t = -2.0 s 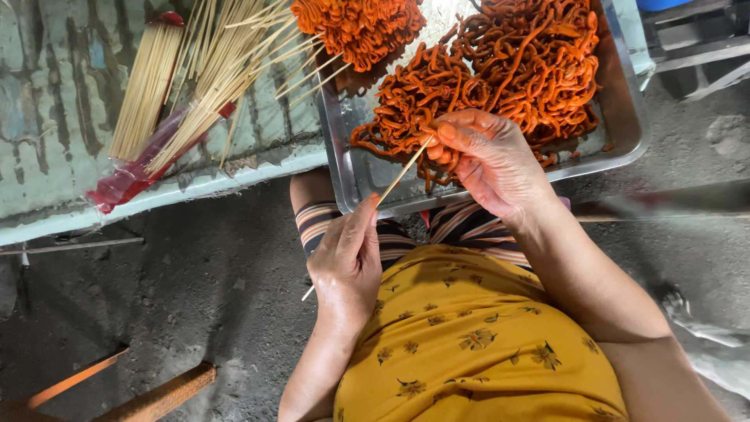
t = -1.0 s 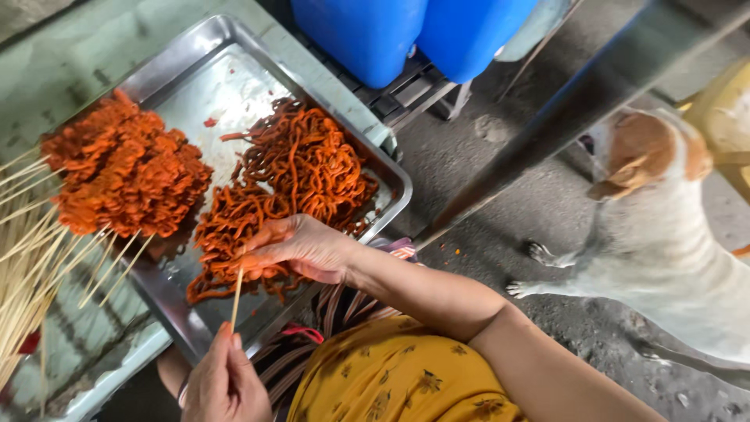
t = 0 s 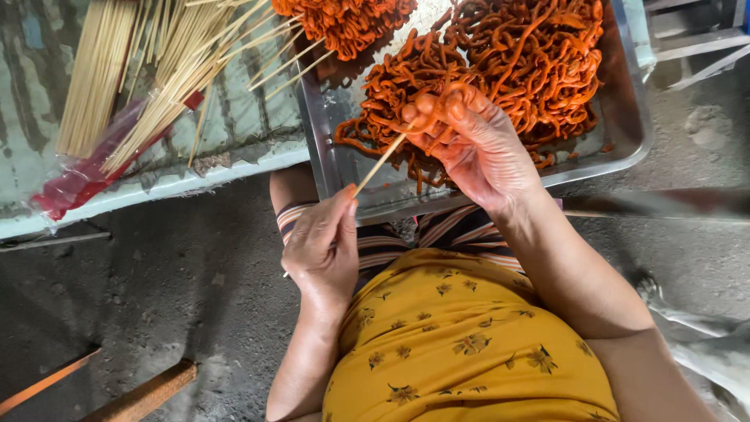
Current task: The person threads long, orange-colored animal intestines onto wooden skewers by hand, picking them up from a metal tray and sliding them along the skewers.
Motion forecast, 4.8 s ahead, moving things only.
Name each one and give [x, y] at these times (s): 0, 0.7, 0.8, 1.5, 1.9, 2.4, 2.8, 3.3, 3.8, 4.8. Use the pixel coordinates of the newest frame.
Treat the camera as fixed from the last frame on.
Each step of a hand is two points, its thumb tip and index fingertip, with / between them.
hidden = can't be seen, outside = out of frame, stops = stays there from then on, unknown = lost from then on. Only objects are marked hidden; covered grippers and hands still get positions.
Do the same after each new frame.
wooden skewer: [355, 195] [353, 208] [351, 209] [352, 213] [351, 209] [359, 203] [350, 189] [262, 199] [288, 197] [366, 207]
orange intestine strand: [424, 121] [435, 122] [435, 124] [426, 132] [420, 129] [421, 130] [398, 133] [318, 133] [344, 134] [430, 147]
left hand: [351, 202]/[346, 189] [356, 210]/[354, 192] [354, 210]/[352, 193] [355, 212]/[353, 194] [353, 210]/[351, 191] [363, 202]/[364, 184] [349, 195]/[342, 184] [261, 212]/[253, 207] [282, 212]/[276, 205] [362, 213]/[359, 200]
right hand: [460, 109]/[448, 100] [451, 122]/[455, 104] [450, 126]/[450, 106] [453, 122]/[443, 111] [443, 136]/[443, 117] [447, 129]/[443, 111] [425, 160]/[429, 121] [387, 147]/[378, 134] [414, 126]/[400, 107] [470, 119]/[469, 107]

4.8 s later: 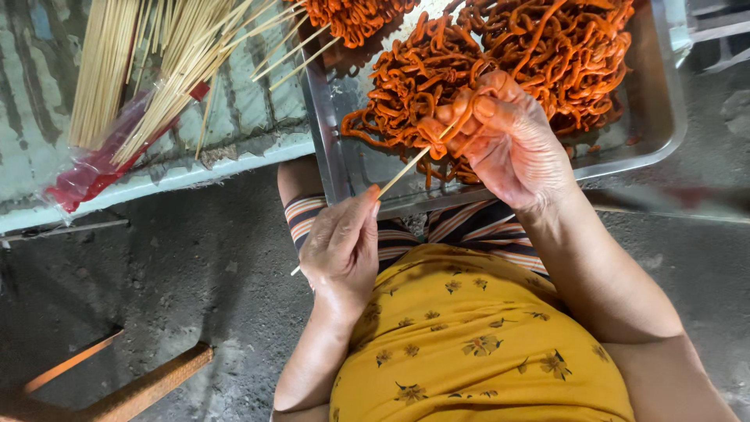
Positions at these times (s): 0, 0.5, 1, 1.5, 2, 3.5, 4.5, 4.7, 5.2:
wooden skewer: [377, 197] [373, 201] [358, 198] [364, 200] [366, 199] [362, 183] [373, 197] [370, 202] [363, 202]
orange intestine strand: [445, 135] [440, 133] [436, 131] [439, 132] [435, 128] [410, 128] [434, 134] [435, 140] [426, 138]
left hand: [374, 203]/[370, 189] [372, 203]/[367, 189] [360, 204]/[352, 191] [366, 200]/[364, 187] [371, 202]/[366, 188] [360, 189]/[352, 179] [374, 200]/[370, 187] [373, 205]/[371, 190] [364, 200]/[361, 190]
right hand: [488, 105]/[488, 93] [476, 116]/[471, 101] [472, 123]/[458, 104] [472, 112]/[457, 95] [466, 121]/[466, 96] [454, 151]/[461, 130] [477, 112]/[466, 103] [470, 122]/[466, 106] [468, 114]/[449, 87]

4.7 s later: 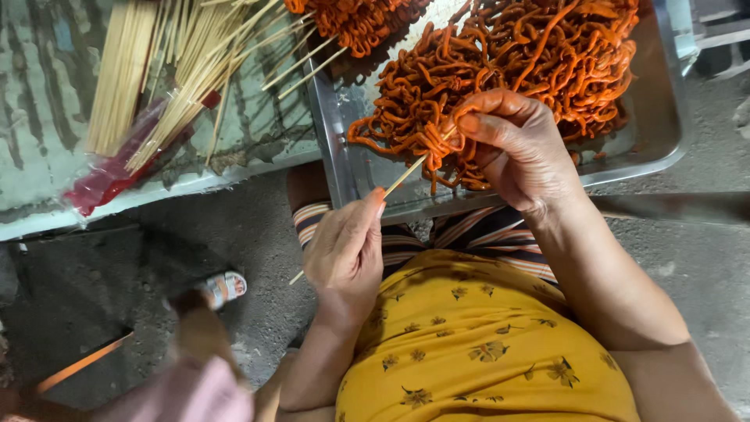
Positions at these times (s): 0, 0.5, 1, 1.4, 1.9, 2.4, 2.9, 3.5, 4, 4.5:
wooden skewer: [376, 203] [369, 203] [373, 200] [372, 199] [373, 182] [379, 193] [376, 197] [373, 195] stops
orange intestine strand: [441, 141] [432, 139] [437, 136] [438, 138] [419, 124] [438, 135] [440, 134] [437, 127] stops
left hand: [380, 206]/[377, 191] [370, 202]/[367, 191] [374, 199]/[372, 188] [372, 198]/[372, 186] [368, 191]/[360, 183] [376, 201]/[373, 189] [376, 198]/[373, 186] [380, 199]/[373, 185] [373, 193]/[369, 182] [372, 193]/[370, 181]
right hand: [476, 123]/[472, 107] [473, 115]/[455, 88] [470, 121]/[471, 106] [471, 124]/[468, 112] [449, 155]/[447, 124] [501, 106]/[500, 94] [484, 115]/[474, 108] [483, 109]/[473, 96] [481, 116]/[478, 98] [471, 122]/[471, 109]

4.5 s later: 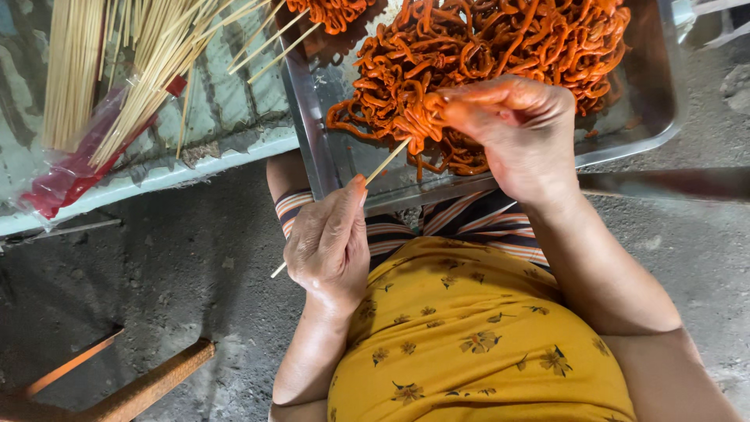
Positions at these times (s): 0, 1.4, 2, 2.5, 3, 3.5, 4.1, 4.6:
wooden skewer: [357, 191] [370, 189] [365, 191] [363, 191] [371, 180] [390, 179] [399, 158] [405, 161]
orange intestine strand: [422, 120] [430, 120] [423, 117] [419, 114] [427, 112] [455, 98] [409, 140] [414, 145]
left hand: [360, 191]/[356, 179] [369, 192]/[364, 180] [366, 191]/[359, 181] [367, 195]/[360, 182] [371, 183]/[364, 174] [375, 201]/[371, 184] [375, 192]/[371, 180] [382, 194]/[378, 183]
right hand: [460, 114]/[459, 101] [470, 105]/[483, 100] [460, 106]/[464, 85] [449, 114]/[453, 91] [472, 97]/[452, 72] [484, 81]/[456, 70] [447, 130]/[416, 109] [422, 156]/[421, 127]

